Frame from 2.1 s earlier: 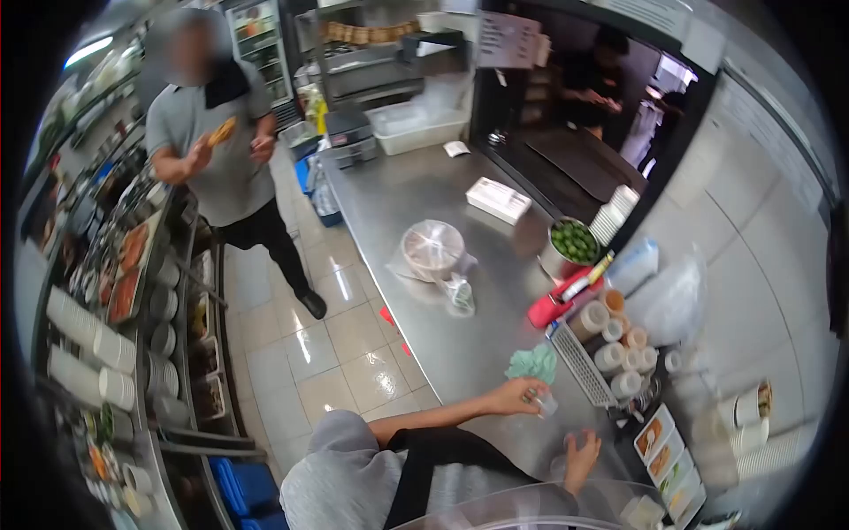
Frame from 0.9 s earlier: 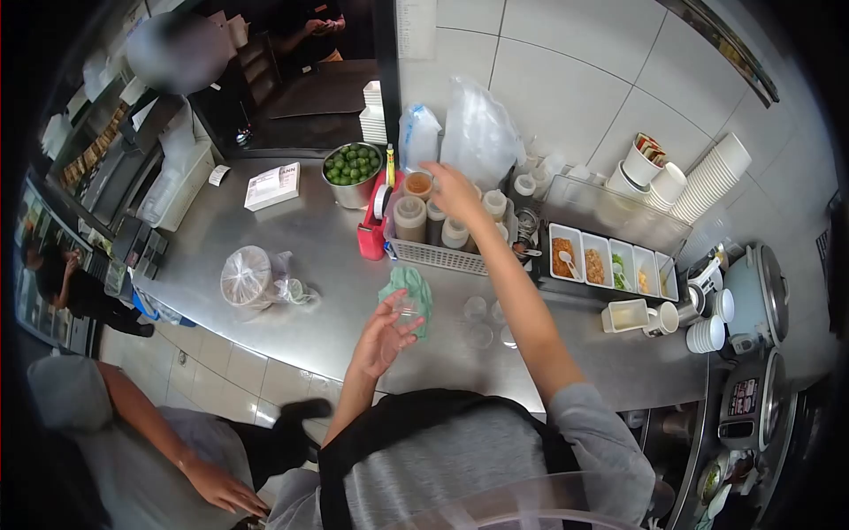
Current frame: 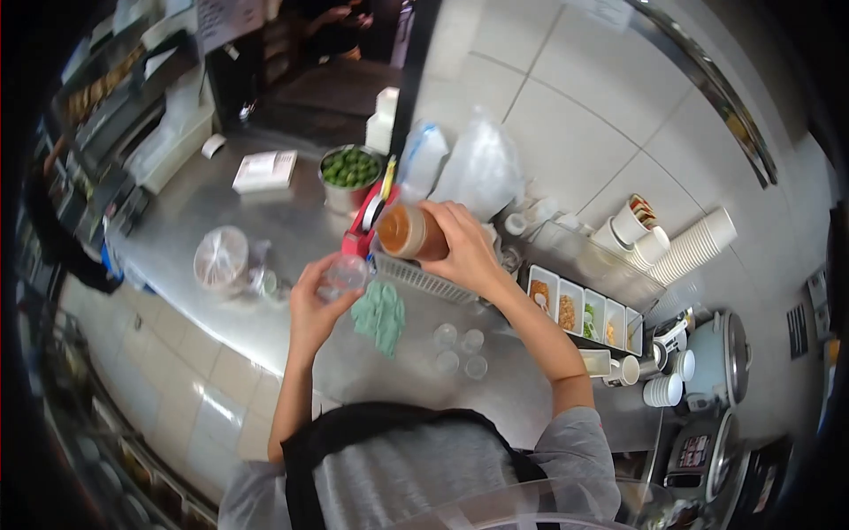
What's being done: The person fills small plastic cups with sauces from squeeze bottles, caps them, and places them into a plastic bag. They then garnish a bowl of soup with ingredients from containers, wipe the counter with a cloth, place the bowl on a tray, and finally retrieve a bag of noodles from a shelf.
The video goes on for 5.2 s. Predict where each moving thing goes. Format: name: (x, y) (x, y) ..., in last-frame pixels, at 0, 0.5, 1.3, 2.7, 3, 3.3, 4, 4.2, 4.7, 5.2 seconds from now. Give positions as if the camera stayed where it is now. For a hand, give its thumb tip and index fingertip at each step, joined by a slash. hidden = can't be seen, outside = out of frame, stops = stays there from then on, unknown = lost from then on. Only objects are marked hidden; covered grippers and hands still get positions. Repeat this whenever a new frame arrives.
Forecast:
red sauce squeeze bottle: (415, 233) (462, 308) (477, 353) (477, 311) (473, 309) (472, 311) (465, 343) (467, 345) (458, 349) (415, 323)
small clear lidded cup for red sauce: (346, 276) (392, 324) (422, 347) (410, 352) stops
small clear lidded cup for red sauce: (446, 337) (446, 337) (446, 337) (410, 325) (404, 325) (403, 322) (340, 325) (342, 324) (356, 306) (297, 277)
left hand: (358, 294)/(340, 256) (400, 342)/(392, 309) (422, 365)/(421, 334) (394, 324)/(413, 317) (389, 323)/(407, 318) (387, 320)/(408, 314) (321, 331)/(345, 316) (324, 329)/(349, 315) (338, 308)/(366, 296) (282, 271)/(314, 269)
right hand: (422, 257)/(422, 204) (456, 308)/(435, 291) (474, 369)/(471, 336) (474, 309)/(450, 293) (477, 306)/(444, 291) (473, 315)/(449, 292) (466, 351)/(444, 328) (465, 353)/(447, 328) (438, 369)/(453, 322) (382, 319)/(439, 286)

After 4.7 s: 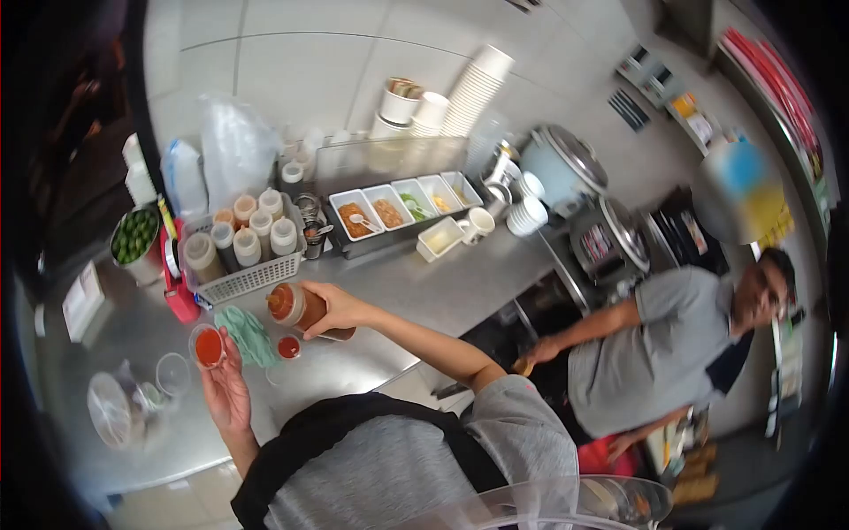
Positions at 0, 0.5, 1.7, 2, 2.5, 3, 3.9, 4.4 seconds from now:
red sauce squeeze bottle: (309, 310) (250, 314) (195, 222) stops
small clear lidded cup for red sauce: (289, 347) (289, 347) (289, 347) (289, 347) (289, 347) (289, 347) (285, 348) (228, 383)
small clear lidded cup for red sauce: (207, 346) (152, 363) (141, 420) (160, 396) (189, 409) (199, 413) (194, 385) (186, 375)
left hand: (198, 361)/(209, 331) (140, 371)/(158, 346) (137, 433)/(144, 409) (150, 404)/(163, 383) (173, 406)/(193, 405) (194, 405)/(200, 404) (191, 376)/(179, 364) (200, 394)/(221, 396)
right hand: (309, 340)/(289, 292) (222, 337)/(242, 270) (197, 234)/(197, 201) (172, 410)/(142, 373) (204, 427)/(185, 392) (203, 403)/(203, 405) (283, 351)/(262, 337) (225, 403)/(210, 377)

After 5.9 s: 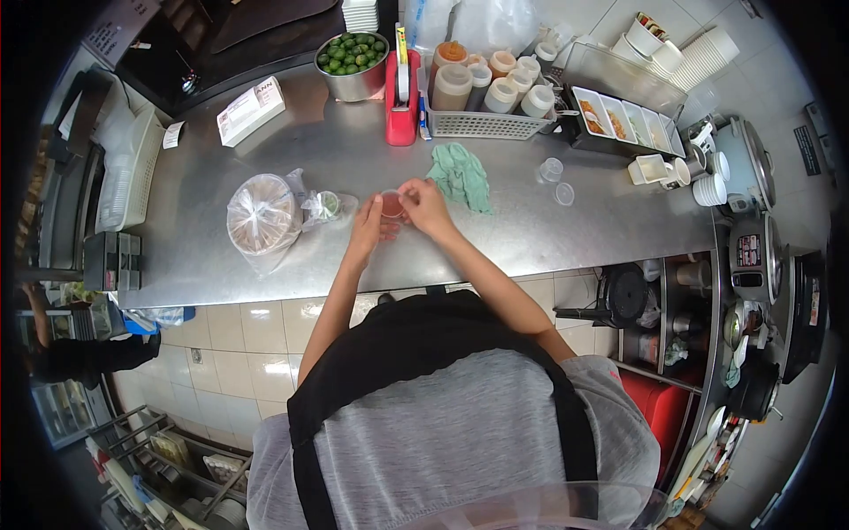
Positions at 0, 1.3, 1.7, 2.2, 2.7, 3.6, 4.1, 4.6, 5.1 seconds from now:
yellow sauce squeeze bottle: (527, 69) (527, 69) (527, 68) (591, 117) (535, 208) (539, 197) (541, 194) (499, 182) (491, 170)
small clear lidded cup for red sauce: (391, 204) (408, 175) stops
small clear lidded cup for yellow sauce: (549, 171) (376, 224) (365, 263) (386, 252) (390, 250) (400, 247) (435, 208) (432, 204) (427, 202)
left hand: (378, 197)/(383, 197) (390, 230)/(382, 200) (375, 262)/(369, 239) (397, 253)/(394, 230) (405, 250)/(403, 226) (425, 253)/(424, 222) (453, 227)/(442, 192) (441, 222)/(432, 191) (440, 220)/(424, 189)
right hand: (399, 197)/(404, 188) (481, 133)/(472, 105) (527, 85)/(525, 59) (594, 100)/(642, 81) (559, 184)/(542, 179) (561, 177)/(585, 172) (521, 194)/(560, 175) (489, 190)/(474, 177) (478, 180)/(465, 170)

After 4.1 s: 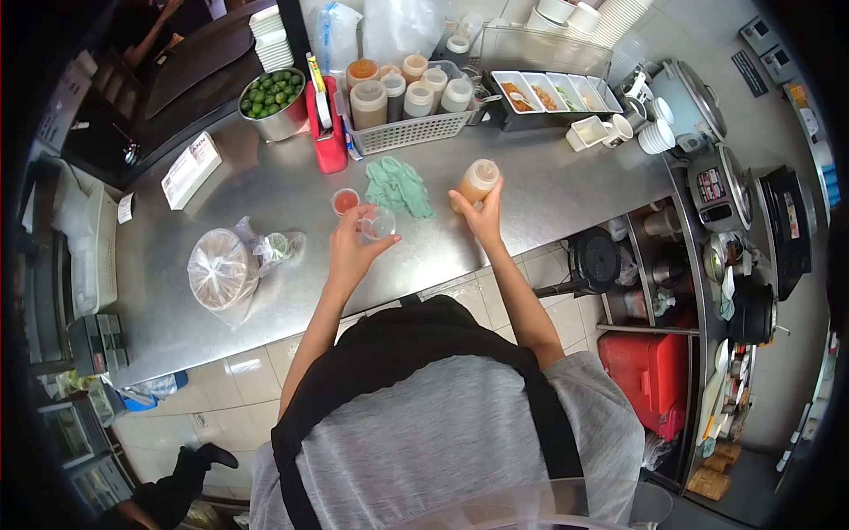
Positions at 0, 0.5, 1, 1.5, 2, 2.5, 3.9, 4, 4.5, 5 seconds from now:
yellow sauce squeeze bottle: (475, 185) (427, 185) (415, 176) (421, 174) (431, 179) (434, 186) (438, 65) stops
left hand: (395, 240)/(376, 208) (384, 237)/(367, 210) (381, 235)/(359, 209) (384, 233)/(362, 207) (388, 231)/(368, 206) (388, 233)/(369, 209) (327, 244)/(333, 240) (341, 236)/(346, 236) (366, 229)/(364, 228) (364, 225)/(363, 227)
right hand: (455, 190)/(490, 162) (420, 194)/(402, 186) (405, 188)/(391, 182) (410, 185)/(395, 179) (423, 186)/(403, 179) (424, 206)/(418, 172) (376, 247)/(365, 217) (375, 245)/(366, 217) (372, 227)/(370, 221) (368, 222)/(370, 223)

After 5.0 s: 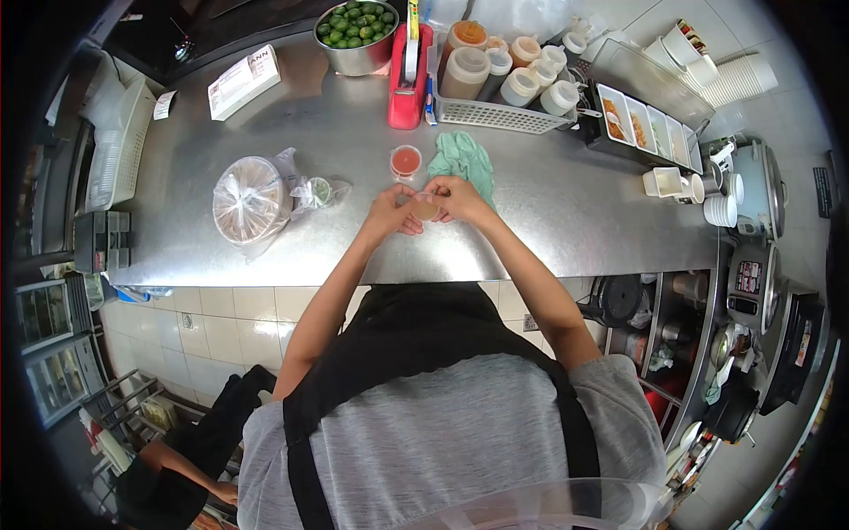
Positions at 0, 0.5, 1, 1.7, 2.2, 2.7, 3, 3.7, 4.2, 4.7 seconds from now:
small clear lidded cup for yellow sauce: (426, 207) (424, 206) (423, 204) (406, 157) stops
small clear plastic bag: hidden hidden hidden hidden outside outside (363, 178) (397, 281) (372, 295) (410, 305)
green cloth: (463, 163) (463, 163) (458, 166) (469, 187) (471, 182) stops
left hand: (420, 200)/(416, 199) (421, 203)/(416, 198) (416, 203)/(418, 196) (394, 154)/(388, 137) (461, 209)/(464, 188) (386, 227)/(387, 207) (339, 153)/(336, 122) (377, 266)/(379, 260) (332, 252)/(347, 235) (394, 350)/(391, 325)
right hand: (424, 198)/(426, 198) (427, 204)/(426, 196) (444, 180)/(445, 165) (466, 150)/(461, 124) outside outside (410, 276)/(387, 261) (417, 241)/(408, 261) (407, 286)/(399, 301) (431, 290)/(427, 303)

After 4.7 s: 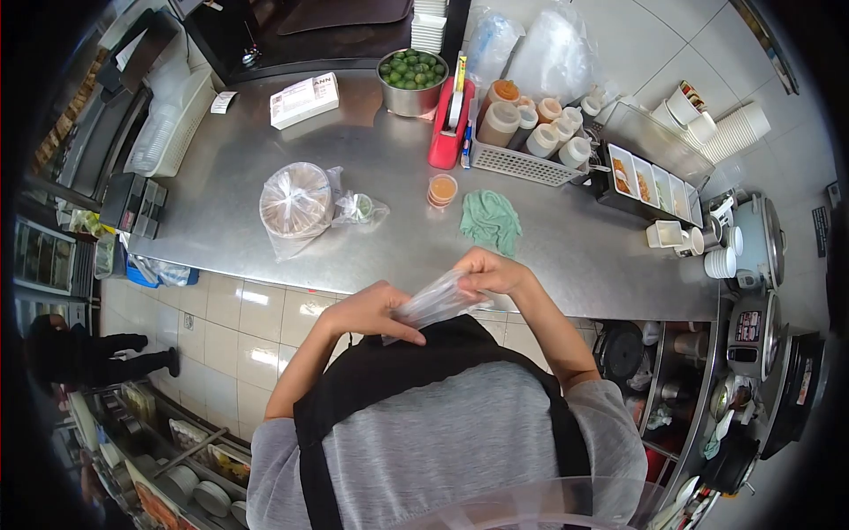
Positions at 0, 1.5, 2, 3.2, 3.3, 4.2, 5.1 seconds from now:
small clear lidded cup for yellow sauce: (442, 188) (409, 243) (404, 223) hidden hidden hidden hidden
small clear plastic bag: (438, 301) (409, 243) (397, 224) (420, 203) (415, 220) (414, 206) (408, 203)
left hand: (416, 341)/(415, 322) (402, 257)/(405, 224) (392, 244)/(399, 203) (428, 228)/(418, 206) (429, 236)/(417, 208) (434, 239)/(407, 203) (430, 213)/(425, 201)
right hand: (460, 285)/(453, 301) (417, 248)/(419, 243) (410, 226)/(403, 219) (416, 176)/(399, 169) (396, 205)/(374, 203) (419, 201)/(412, 186) (397, 211)/(387, 198)

